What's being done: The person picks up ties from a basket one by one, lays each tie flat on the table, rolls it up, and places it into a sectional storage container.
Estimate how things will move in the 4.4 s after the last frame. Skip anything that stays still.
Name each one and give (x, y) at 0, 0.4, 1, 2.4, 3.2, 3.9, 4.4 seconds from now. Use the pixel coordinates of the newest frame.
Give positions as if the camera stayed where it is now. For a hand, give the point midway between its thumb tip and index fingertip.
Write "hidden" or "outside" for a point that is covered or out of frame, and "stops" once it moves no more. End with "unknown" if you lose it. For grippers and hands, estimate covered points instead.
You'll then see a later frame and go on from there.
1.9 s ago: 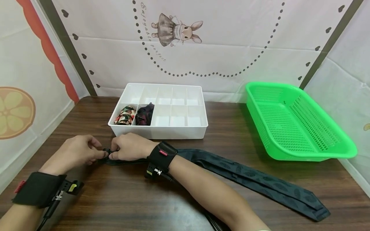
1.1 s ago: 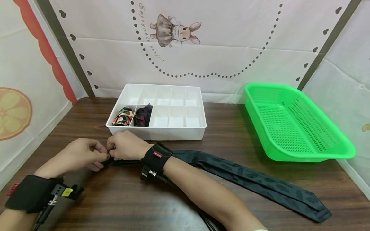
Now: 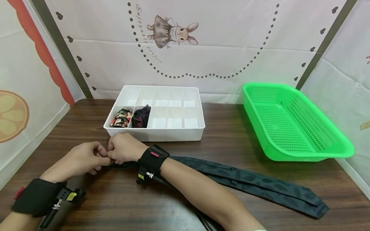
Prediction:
dark teal patterned tie: (220, 172) (219, 172) (220, 173) (218, 172) (217, 175) (213, 174) (213, 175)
left hand: (102, 158) (105, 158) (109, 156) (115, 162) (113, 157) (115, 159) (115, 156)
right hand: (104, 154) (106, 151) (110, 157) (113, 160) (113, 158) (113, 155) (112, 154)

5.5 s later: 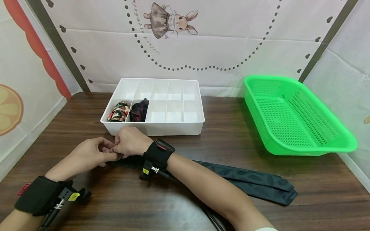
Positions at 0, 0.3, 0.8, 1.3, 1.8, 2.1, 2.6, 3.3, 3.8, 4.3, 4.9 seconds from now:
dark teal patterned tie: (211, 168) (211, 168) (215, 168) (220, 172) (221, 173) (223, 173) (137, 165) (136, 162) (138, 165) (138, 162) (138, 162)
right hand: (110, 151) (110, 149) (114, 150) (113, 149) (110, 151) (111, 150) (117, 155) (111, 147) (118, 149) (112, 150) (113, 148)

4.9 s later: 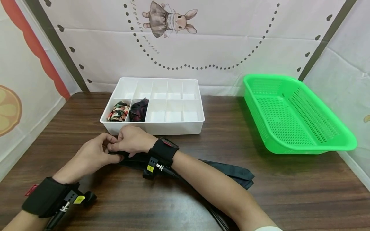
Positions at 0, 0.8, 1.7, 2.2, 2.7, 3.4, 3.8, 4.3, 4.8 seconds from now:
dark teal patterned tie: (138, 162) (138, 162) (140, 161) (141, 159) (141, 159) (141, 158) (140, 158) (143, 156) (142, 165)

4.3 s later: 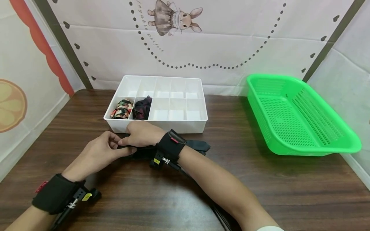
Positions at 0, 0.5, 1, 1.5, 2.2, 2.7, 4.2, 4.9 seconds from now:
dark teal patterned tie: (146, 153) (145, 162) (145, 161) (145, 162) (145, 164) (144, 157) (141, 159) (140, 153)
left hand: (121, 145) (114, 141) (114, 139) (112, 137) (108, 137) (109, 138) (124, 146) (126, 145)
right hand: (120, 142) (118, 141) (127, 141) (130, 149) (132, 157) (129, 146) (125, 142) (125, 141)

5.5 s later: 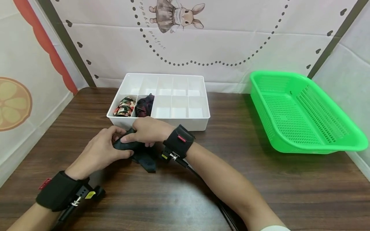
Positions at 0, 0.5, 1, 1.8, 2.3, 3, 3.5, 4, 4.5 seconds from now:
dark teal patterned tie: (138, 150) (139, 146) (130, 140) (129, 146) (134, 144) (134, 144) (140, 140) (156, 98) (165, 103)
left hand: (124, 142) (128, 141) (121, 138) (124, 143) (125, 142) (126, 139) (132, 136) (147, 99) (155, 103)
right hand: (124, 139) (132, 141) (142, 149) (122, 136) (133, 140) (137, 144) (143, 128) (163, 95) (165, 95)

